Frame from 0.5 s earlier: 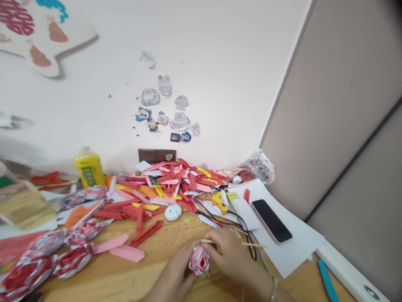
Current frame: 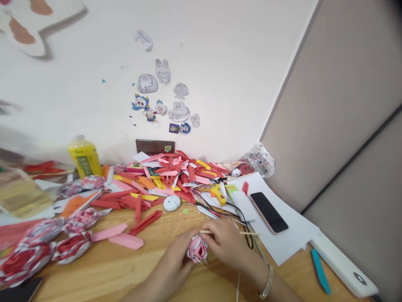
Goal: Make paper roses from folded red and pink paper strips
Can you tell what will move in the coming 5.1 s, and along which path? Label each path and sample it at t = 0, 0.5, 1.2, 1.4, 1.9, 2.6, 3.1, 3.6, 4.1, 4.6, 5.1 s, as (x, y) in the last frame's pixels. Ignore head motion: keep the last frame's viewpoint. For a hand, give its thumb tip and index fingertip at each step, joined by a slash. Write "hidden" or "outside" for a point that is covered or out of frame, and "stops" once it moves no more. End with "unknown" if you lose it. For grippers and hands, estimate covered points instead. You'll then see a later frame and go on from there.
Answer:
pink and white paper rose: (197, 248) (197, 246) (196, 246) (196, 243) (195, 242) (195, 244) (190, 242) (193, 250) stops
wooden skewer: (231, 233) (234, 229) (232, 232) (233, 231) (233, 231) (231, 230) (235, 233) (227, 243) (229, 243) stops
left hand: (196, 256)/(207, 232) (195, 255)/(205, 230) (196, 254)/(204, 231) (195, 252)/(201, 230) (195, 251)/(200, 229) (194, 253)/(199, 231) (196, 248)/(190, 230) (197, 257)/(198, 240) (193, 261)/(203, 242) (196, 262)/(203, 237) (195, 260)/(203, 233)
right hand: (203, 235)/(203, 237) (204, 231)/(203, 234) (204, 233)/(204, 234) (205, 230)/(205, 231) (205, 231)/(205, 233) (204, 233)/(205, 237) (208, 221)/(207, 226) (198, 235)/(197, 232) (202, 237)/(200, 236) (202, 235)/(200, 231) (203, 234)/(201, 234)

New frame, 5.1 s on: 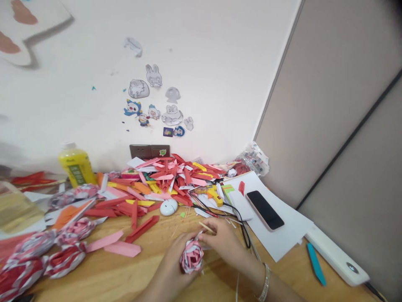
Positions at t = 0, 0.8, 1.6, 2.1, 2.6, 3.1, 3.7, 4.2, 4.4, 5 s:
wooden skewer: (227, 242) (224, 245) (225, 244) (226, 245) (227, 244) (230, 243) (230, 244) (227, 247) (231, 249) (228, 247)
left hand: (194, 263)/(201, 235) (191, 263)/(201, 234) (194, 261)/(201, 240) (195, 260)/(202, 244) (195, 262)/(201, 251) (193, 266)/(200, 249) (196, 260)/(200, 241) (195, 257)/(196, 239) stops
right hand: (200, 237)/(199, 237) (198, 242)/(197, 241) (200, 242)/(197, 238) (201, 243)/(198, 241) (202, 244)/(204, 245) (198, 240)/(204, 248) (202, 243)/(194, 244) (199, 241)/(200, 242) (202, 241)/(203, 246) (198, 239)/(204, 250)

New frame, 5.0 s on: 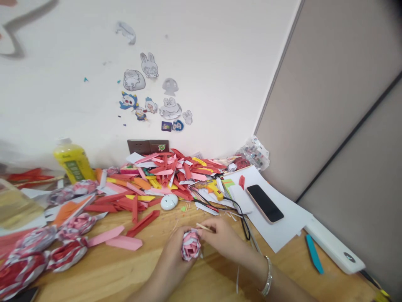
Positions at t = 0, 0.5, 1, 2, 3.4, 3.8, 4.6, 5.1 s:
right hand: (199, 233)/(205, 243) (198, 232)/(207, 243) (202, 224)/(198, 226) (197, 233)/(193, 237) stops

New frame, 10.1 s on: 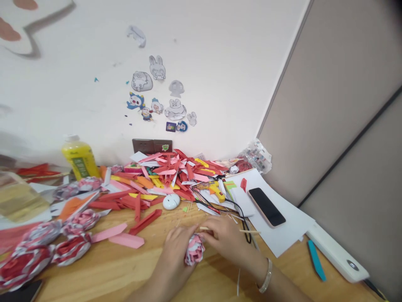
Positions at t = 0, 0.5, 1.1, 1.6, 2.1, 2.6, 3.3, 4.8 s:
wooden skewer: (231, 231) (232, 229) (232, 231) (232, 230) (235, 233) (235, 236) (234, 239) (231, 238)
left hand: (190, 251)/(200, 229) (190, 250)/(200, 228) (191, 250)/(201, 228) (190, 249)/(199, 227) (194, 246)/(192, 229) (196, 249)/(191, 224) (198, 251)/(196, 236) (197, 253)/(201, 234)
right hand: (200, 234)/(200, 235) (201, 235)/(202, 236) (202, 233)/(202, 239) (201, 234)/(206, 239) (202, 231)/(205, 234) (201, 229)/(199, 226) (198, 232)/(202, 236) (203, 235)/(205, 238)

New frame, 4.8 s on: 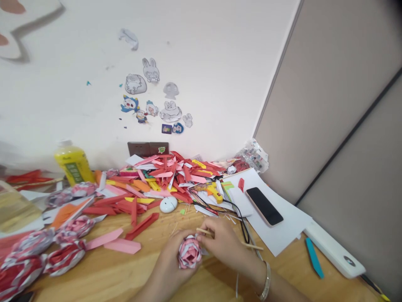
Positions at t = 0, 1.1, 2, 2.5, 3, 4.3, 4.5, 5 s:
wooden skewer: (229, 239) (227, 244) (231, 243) (232, 248) (229, 245) (230, 244) (230, 242) (230, 237)
left hand: (195, 256)/(199, 236) (196, 252)/(196, 237) (193, 256)/(199, 236) (192, 250)/(195, 239) (192, 249)/(194, 235) stops
right hand: (201, 237)/(203, 241) (199, 239)/(195, 236) (201, 238)/(208, 245) (197, 240)/(193, 246) (202, 245)/(185, 247) (192, 238)/(188, 239) stops

